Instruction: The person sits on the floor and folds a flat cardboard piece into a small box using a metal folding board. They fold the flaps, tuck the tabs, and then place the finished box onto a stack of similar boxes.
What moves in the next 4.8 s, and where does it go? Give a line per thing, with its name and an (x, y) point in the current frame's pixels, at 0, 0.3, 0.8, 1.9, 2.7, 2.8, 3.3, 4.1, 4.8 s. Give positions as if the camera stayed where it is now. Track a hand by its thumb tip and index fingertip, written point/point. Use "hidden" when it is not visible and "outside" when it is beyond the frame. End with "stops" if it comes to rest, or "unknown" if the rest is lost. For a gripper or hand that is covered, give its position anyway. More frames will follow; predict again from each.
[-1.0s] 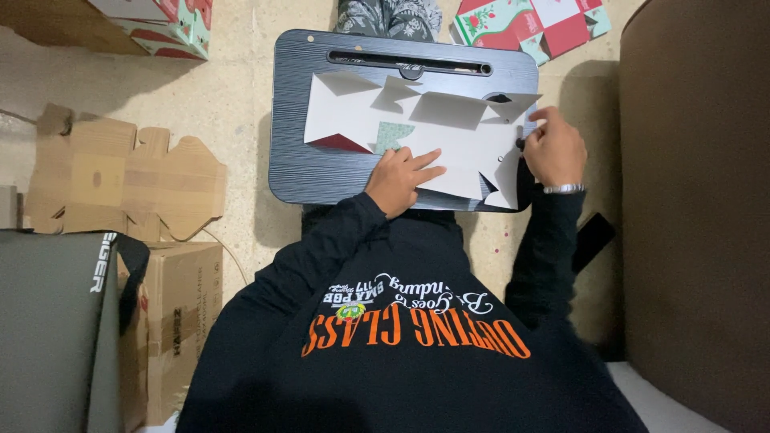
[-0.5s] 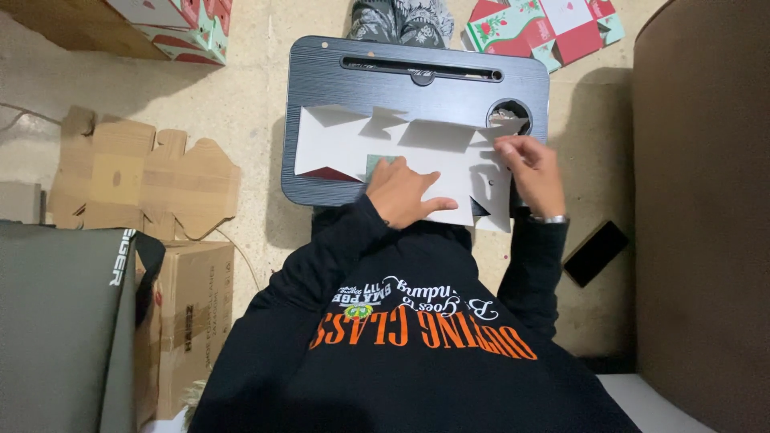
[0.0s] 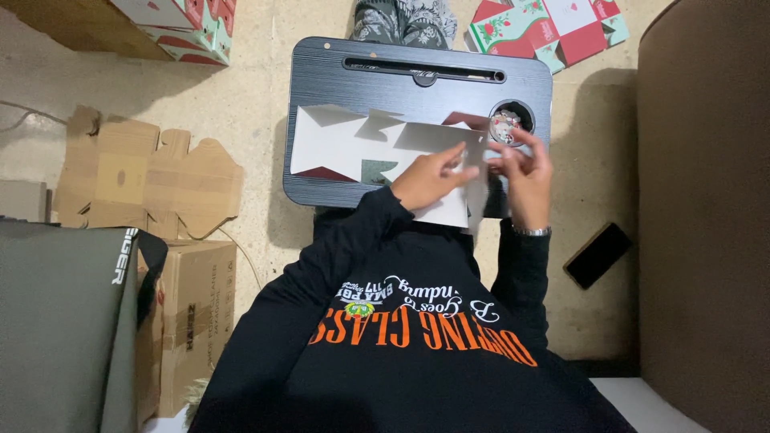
white die-cut cardboard box blank with red and green print: (395, 160) (390, 156) (389, 157) (391, 143) (391, 144) (392, 145) (390, 144) (390, 145) (445, 140)
left hand: (480, 173)/(466, 144) (470, 153)/(462, 143) (473, 165)/(464, 145) (462, 166)/(458, 158) (460, 171)/(460, 167) (461, 172)/(462, 166) (463, 170)/(462, 165) (464, 171)/(461, 164) (414, 239)/(448, 213)
right hand: (504, 150)/(513, 129) (469, 159)/(479, 130) (472, 144)/(471, 141) (518, 145)/(515, 133) (477, 165)/(474, 168) (495, 152)/(494, 155) (499, 167)/(502, 157) (522, 146)/(518, 145) (532, 133)/(518, 123)

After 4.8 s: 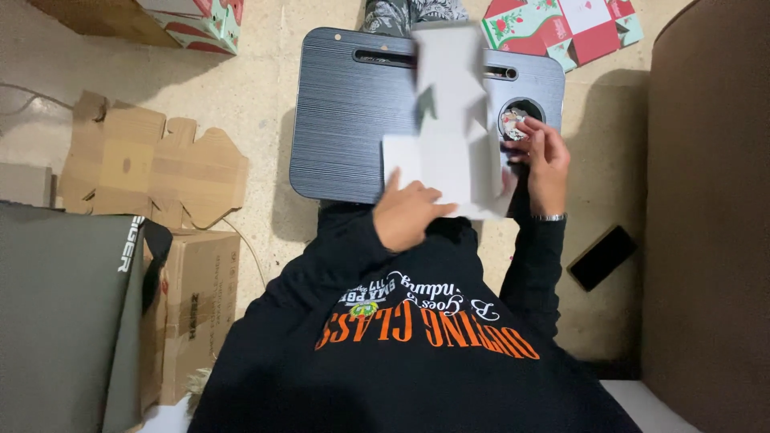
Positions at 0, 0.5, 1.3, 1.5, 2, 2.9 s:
white die-cut cardboard box blank with red and green print: (452, 135) (451, 140) (480, 117) (479, 117) (487, 128) (482, 141)
left hand: (418, 234)/(453, 208) (428, 223)/(436, 184) (514, 195)/(509, 144) (515, 195)/(510, 144) (509, 209)/(512, 168) (493, 218)/(499, 174)
right hand: (541, 130)/(527, 119) (521, 135)/(521, 120) (551, 129)/(529, 113) (547, 127)/(523, 115) (544, 123)/(518, 101) (571, 136)/(577, 148)

